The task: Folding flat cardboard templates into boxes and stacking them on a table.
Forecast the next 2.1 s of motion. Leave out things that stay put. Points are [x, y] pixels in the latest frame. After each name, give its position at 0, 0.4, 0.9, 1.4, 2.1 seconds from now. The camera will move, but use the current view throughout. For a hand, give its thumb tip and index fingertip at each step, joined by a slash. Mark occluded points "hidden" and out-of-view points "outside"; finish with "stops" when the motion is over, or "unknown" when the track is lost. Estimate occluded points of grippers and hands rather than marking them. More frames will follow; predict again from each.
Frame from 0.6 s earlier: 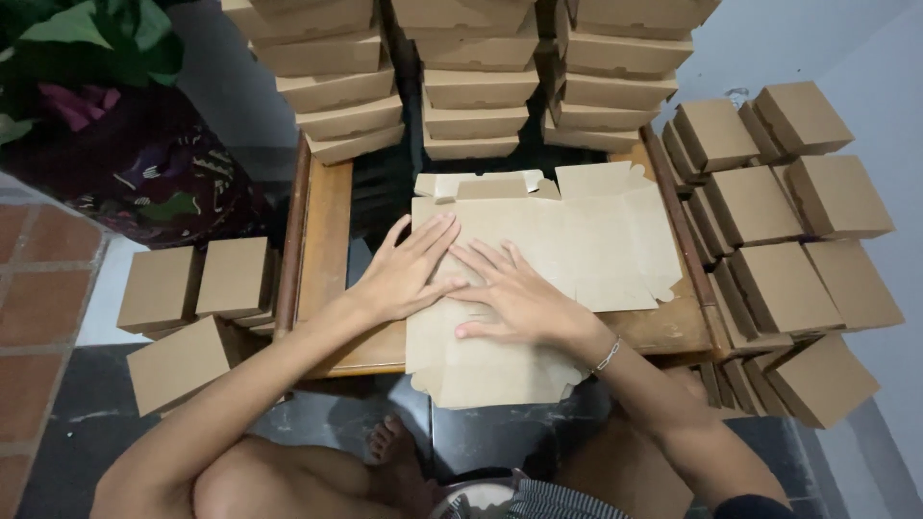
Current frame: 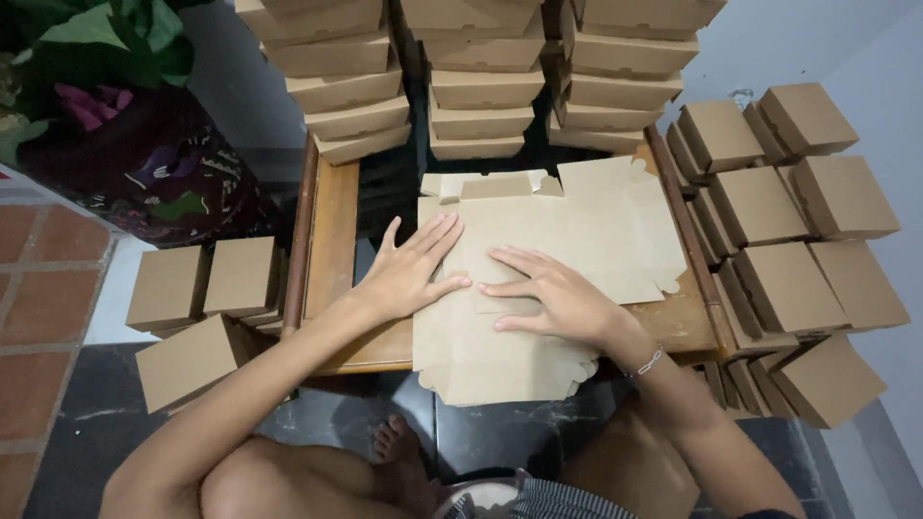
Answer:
left hand: [467, 282]/[460, 226] [456, 267]/[463, 227] [457, 253]/[452, 229] [494, 321]/[462, 255] [495, 292]/[460, 259]
right hand: [497, 330]/[484, 291] [528, 317]/[514, 277] [518, 314]/[509, 283] [513, 296]/[504, 281] [519, 272]/[509, 262]

